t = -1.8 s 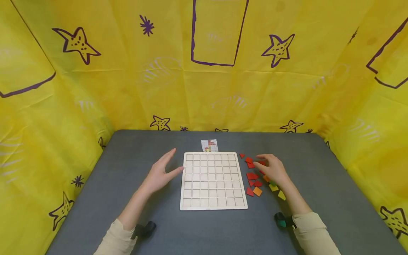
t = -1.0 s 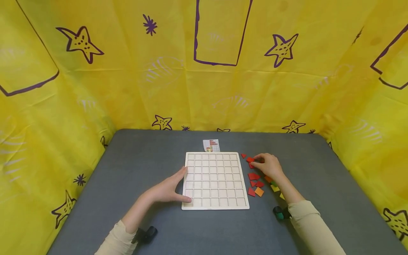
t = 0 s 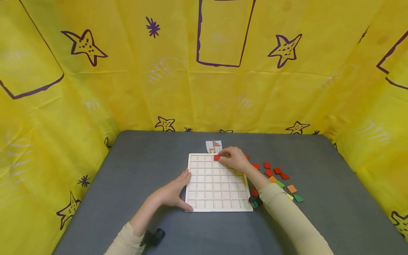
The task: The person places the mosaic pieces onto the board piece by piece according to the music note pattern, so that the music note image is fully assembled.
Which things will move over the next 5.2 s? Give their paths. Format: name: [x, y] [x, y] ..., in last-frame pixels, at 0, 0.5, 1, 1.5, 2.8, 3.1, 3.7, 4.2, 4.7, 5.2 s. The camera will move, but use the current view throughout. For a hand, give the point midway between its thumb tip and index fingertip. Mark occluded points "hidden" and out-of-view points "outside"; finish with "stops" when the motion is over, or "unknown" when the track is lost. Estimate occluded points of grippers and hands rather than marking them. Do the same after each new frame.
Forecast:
red triangle tile: [248, 157] [248, 157] [247, 157] [246, 157] [222, 158] stops
red square tile: [256, 166] [256, 166] [256, 166] [256, 166] [256, 166] [256, 167] [255, 167] [255, 166] [238, 162] [217, 165]
right hand: [217, 158] [221, 154] [247, 156] [246, 159] [219, 160] [227, 157] [256, 166] [256, 168] [238, 165] [217, 167]

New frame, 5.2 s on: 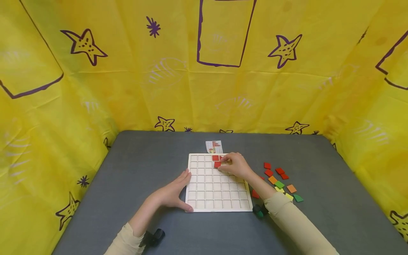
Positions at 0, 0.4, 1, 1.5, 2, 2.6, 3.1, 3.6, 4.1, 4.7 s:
red square tile: [255, 178] [255, 178] [255, 178] [255, 178] [256, 177] [240, 166] [227, 164] [223, 164] stops
right hand: [217, 167] [216, 166] [229, 160] [255, 173] [257, 179] [240, 169] [226, 167] [223, 165] [234, 160] [260, 174]

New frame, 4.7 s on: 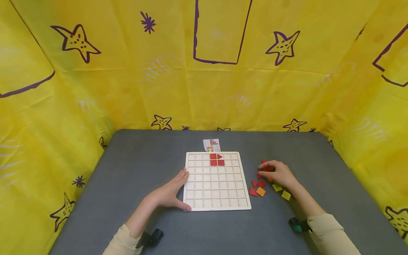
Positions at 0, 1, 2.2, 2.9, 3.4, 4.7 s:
red triangle tile: [259, 176] [255, 172] [227, 162] stops
red square tile: [263, 161] [263, 161] [263, 161] [265, 163] [265, 163] [232, 162]
right hand: [257, 172] [253, 174] [225, 164] [251, 162] [268, 165] [233, 165]

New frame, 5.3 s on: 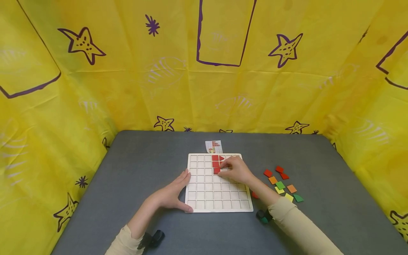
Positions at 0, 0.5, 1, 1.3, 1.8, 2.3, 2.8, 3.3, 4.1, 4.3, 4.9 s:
red square tile: [268, 174] [268, 174] [268, 173] [268, 173] [268, 173] [263, 171] [235, 170] [224, 170] stops
right hand: [217, 173] [220, 170] [251, 169] [263, 172] [269, 176] [263, 174] [235, 173] [223, 173] [253, 167] [268, 168] [281, 169]

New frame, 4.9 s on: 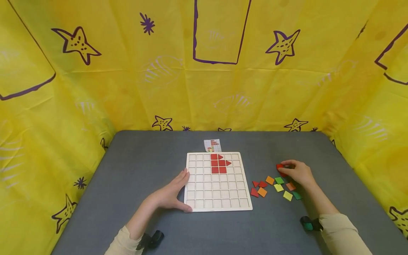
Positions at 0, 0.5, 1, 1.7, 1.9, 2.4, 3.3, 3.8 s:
red square tile: [280, 166] [277, 165] [276, 166] [240, 167] [234, 169] [230, 169] stops
right hand: [279, 168] [276, 167] [276, 168] [240, 169] [234, 171] [229, 172] [254, 184] [255, 185]

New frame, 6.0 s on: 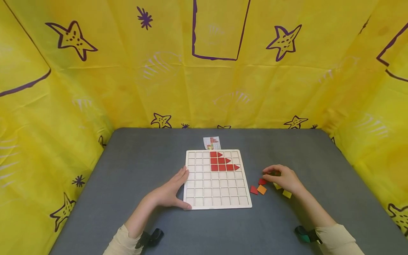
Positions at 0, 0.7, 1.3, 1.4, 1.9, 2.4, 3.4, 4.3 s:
orange square tile: hidden [268, 177] [248, 171] [241, 172] [219, 175] [215, 175] stops
right hand: [262, 176] [269, 180] [248, 174] [242, 174] [219, 178] [214, 178] [265, 174] [283, 182]

